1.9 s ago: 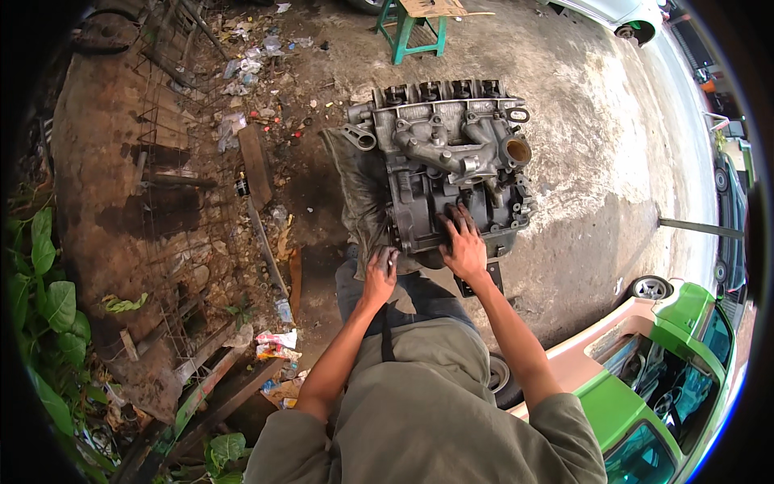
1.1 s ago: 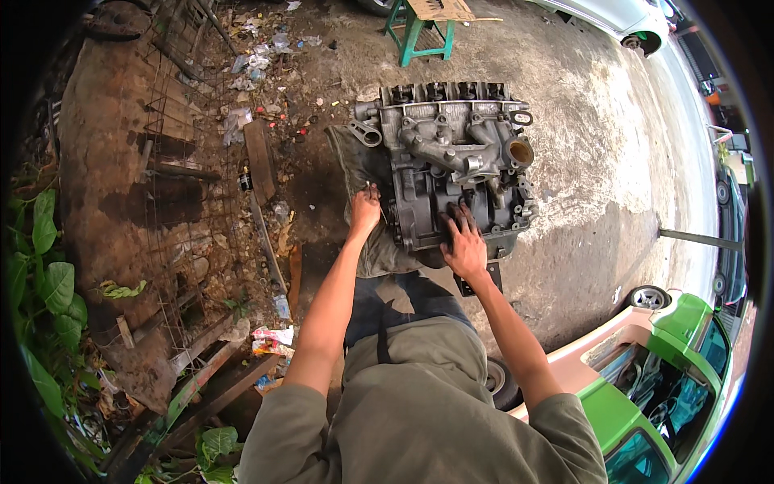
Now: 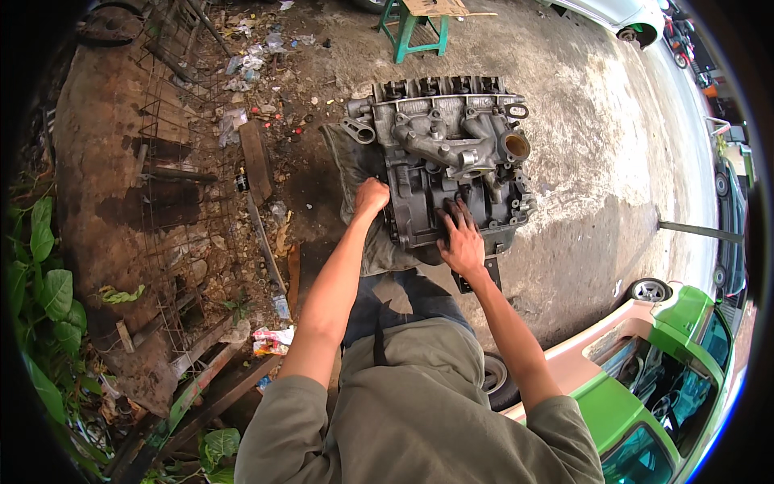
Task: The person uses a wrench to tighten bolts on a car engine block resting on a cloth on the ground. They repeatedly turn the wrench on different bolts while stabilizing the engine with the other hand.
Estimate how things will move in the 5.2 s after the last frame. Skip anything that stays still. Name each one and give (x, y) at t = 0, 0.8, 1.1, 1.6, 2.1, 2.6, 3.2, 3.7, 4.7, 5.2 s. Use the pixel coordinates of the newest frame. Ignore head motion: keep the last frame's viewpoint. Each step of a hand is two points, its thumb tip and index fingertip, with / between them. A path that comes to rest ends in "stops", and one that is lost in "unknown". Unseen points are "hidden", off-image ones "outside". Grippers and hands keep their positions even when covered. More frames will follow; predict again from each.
metal wrench: (385, 203) (387, 248) (373, 236) (375, 206) (379, 203) (380, 210) (371, 232) (373, 210) (380, 203) (387, 246)
left hand: (383, 185)/(376, 188) (388, 259)/(391, 252) (364, 241)/(368, 240) (369, 183)/(372, 198) (375, 186)/(376, 195) (382, 197)/(383, 206) (362, 235)/(368, 234) (362, 185)/(365, 198) (384, 192)/(380, 199) (383, 266)/(395, 258)

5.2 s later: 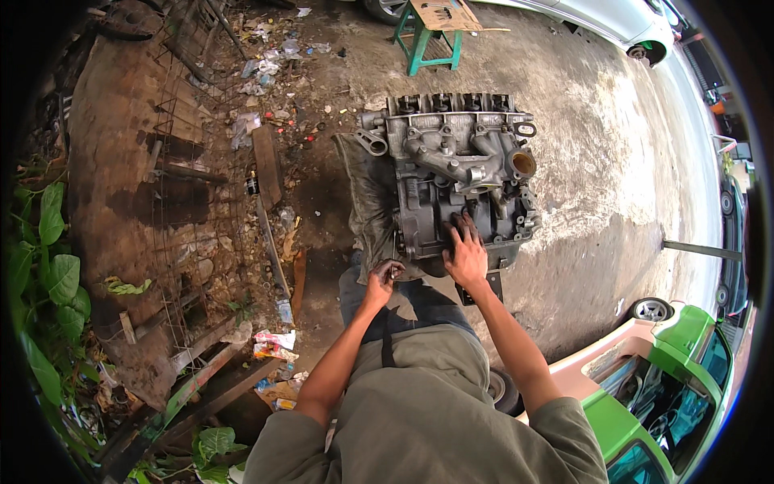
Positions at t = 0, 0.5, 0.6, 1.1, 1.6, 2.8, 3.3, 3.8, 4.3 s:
metal wrench: (393, 257) (384, 251) (380, 247) (373, 226) (390, 212) (392, 259) (378, 255) (378, 225) (389, 213)
left hand: (388, 276)/(400, 268) (378, 265)/(384, 253) (373, 259)/(379, 253) (364, 207)/(365, 218) (388, 193)/(387, 200) (397, 267)/(396, 266) (368, 268)/(374, 269) (371, 207)/(377, 220) (390, 197)/(390, 204)

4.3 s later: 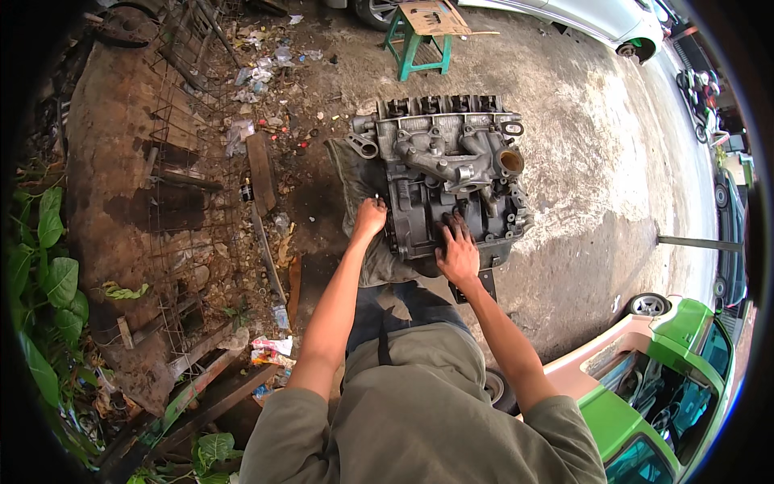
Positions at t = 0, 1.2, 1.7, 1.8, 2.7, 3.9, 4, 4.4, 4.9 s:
metal wrench: (382, 215) (387, 216) (386, 257) (383, 254) (379, 219) (381, 228) (384, 246) (366, 252) (370, 228)
left hand: (382, 199)/(383, 207) (387, 199)/(385, 205) (389, 269)/(389, 264) (384, 270)/(382, 266) (377, 205)/(379, 213) (385, 222)/(385, 230) (385, 244)/(386, 249) (359, 255)/(362, 256) (364, 223)/(363, 223)

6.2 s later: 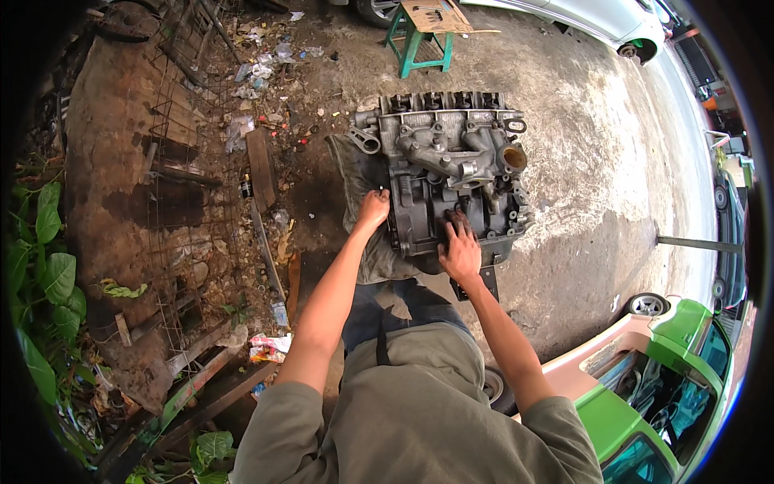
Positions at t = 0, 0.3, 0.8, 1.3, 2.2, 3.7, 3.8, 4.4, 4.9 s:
metal wrench: (386, 208) (384, 224) (376, 244) (368, 221) (384, 214) (379, 225) (379, 225) (382, 211) (384, 253)
left hand: (383, 190)/(381, 201) (388, 221)/(387, 220) (368, 250)/(374, 251) (361, 214)/(363, 213) (380, 193)/(383, 203) (369, 206)/(377, 216) (370, 205)/(377, 215) (385, 200)/(386, 209) (381, 259)/(384, 258)

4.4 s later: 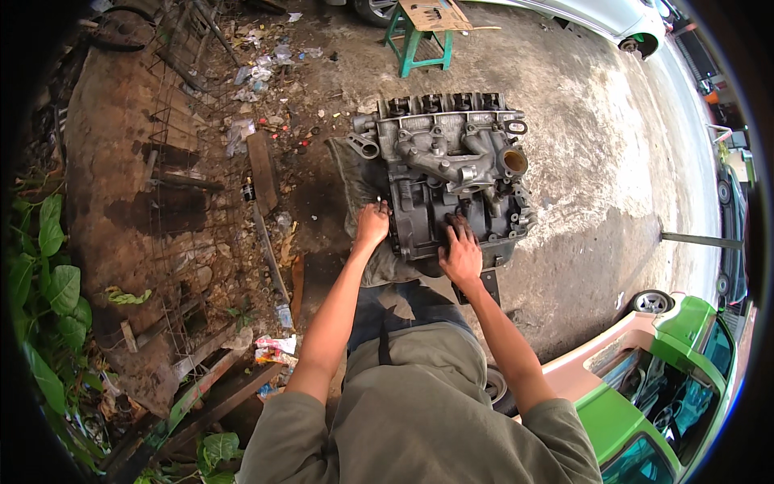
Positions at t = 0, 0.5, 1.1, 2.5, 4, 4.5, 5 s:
metal wrench: (383, 214) (386, 256) (377, 227) (382, 254) (386, 217) (387, 258) (369, 233)
left hand: (385, 203)/(387, 212) (383, 263)/(385, 261) (369, 210)/(377, 223) (376, 259)/(380, 254) (382, 195)/(379, 201) (386, 264)/(389, 256) (355, 224)/(365, 232)

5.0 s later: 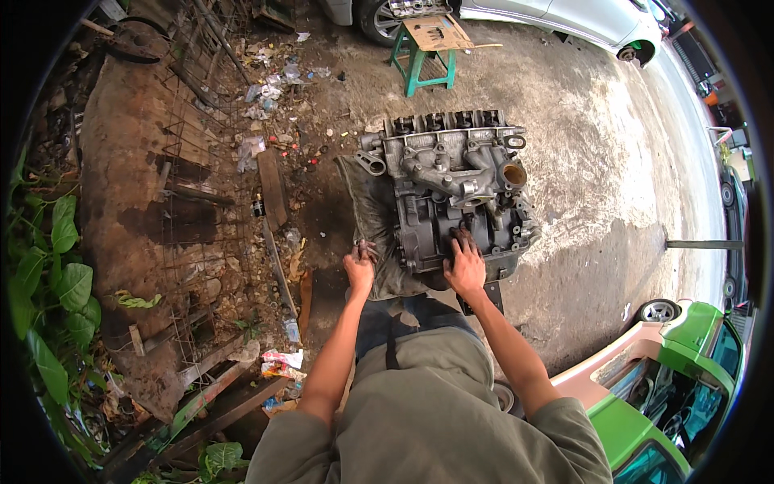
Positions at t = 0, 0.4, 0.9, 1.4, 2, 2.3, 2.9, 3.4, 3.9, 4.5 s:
metal wrench: (376, 248) (384, 232) (388, 229) (385, 237) (372, 257) (383, 240) (388, 232) (392, 253) (375, 254) (388, 234)
left hand: (363, 239)/(373, 247) (380, 219)/(384, 228) (386, 213)/(384, 221) (388, 227)/(392, 236) (361, 249)/(371, 255) (375, 221)/(384, 233) (385, 214)/(380, 218) (390, 249)/(395, 253) (363, 245)/(373, 249) (382, 216)/(387, 228)

